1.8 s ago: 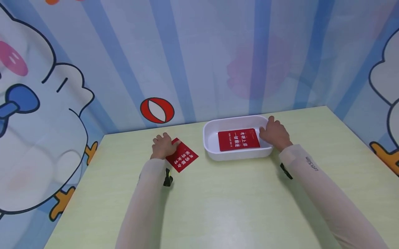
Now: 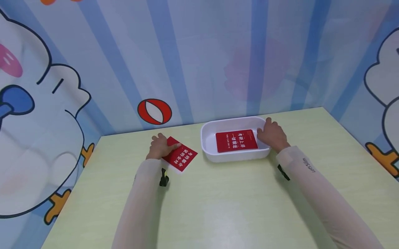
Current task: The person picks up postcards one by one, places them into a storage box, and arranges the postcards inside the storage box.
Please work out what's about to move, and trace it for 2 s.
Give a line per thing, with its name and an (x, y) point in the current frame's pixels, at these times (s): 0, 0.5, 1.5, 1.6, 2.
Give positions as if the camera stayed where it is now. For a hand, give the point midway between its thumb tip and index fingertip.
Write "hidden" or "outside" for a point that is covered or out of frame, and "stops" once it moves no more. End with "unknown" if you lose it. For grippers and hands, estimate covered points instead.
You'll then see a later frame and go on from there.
red postcard with white Chinese text: (178, 154) (179, 153) (182, 146) (182, 146) hidden

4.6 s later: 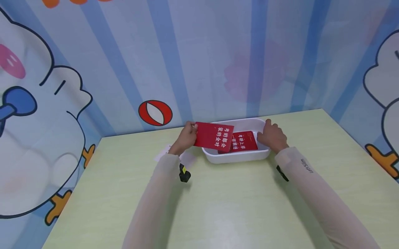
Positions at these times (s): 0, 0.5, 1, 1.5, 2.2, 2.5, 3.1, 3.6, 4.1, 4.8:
red postcard with white Chinese text: (213, 136) (220, 133) (229, 130) (234, 132) (237, 137) (237, 138) (237, 139) stops
left hand: (197, 124) (202, 120) (209, 118) (214, 119) (219, 123) (218, 125) (216, 126) (215, 129) (218, 131) (220, 133)

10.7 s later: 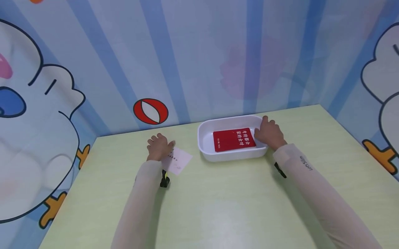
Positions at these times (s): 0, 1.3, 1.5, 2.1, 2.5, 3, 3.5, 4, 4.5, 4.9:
pale pink postcard with red text: (172, 158) (173, 158) (173, 158) (175, 155) (175, 153) (180, 145) (190, 141) (199, 136) (207, 134) (213, 134)
left hand: (170, 139) (172, 144) (171, 144) (165, 137) (165, 137) (170, 129) (177, 125) (184, 122) (190, 120) (196, 119)

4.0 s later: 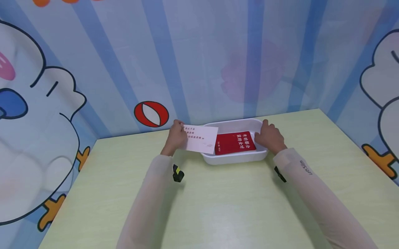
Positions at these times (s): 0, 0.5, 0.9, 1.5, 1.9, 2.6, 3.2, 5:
pale pink postcard with red text: (199, 139) (207, 137) (214, 137) (222, 136) (225, 135) (232, 137) (232, 139) (234, 141)
left hand: (184, 124) (191, 122) (197, 122) (204, 120) (207, 120) (214, 125) (215, 127) (218, 132)

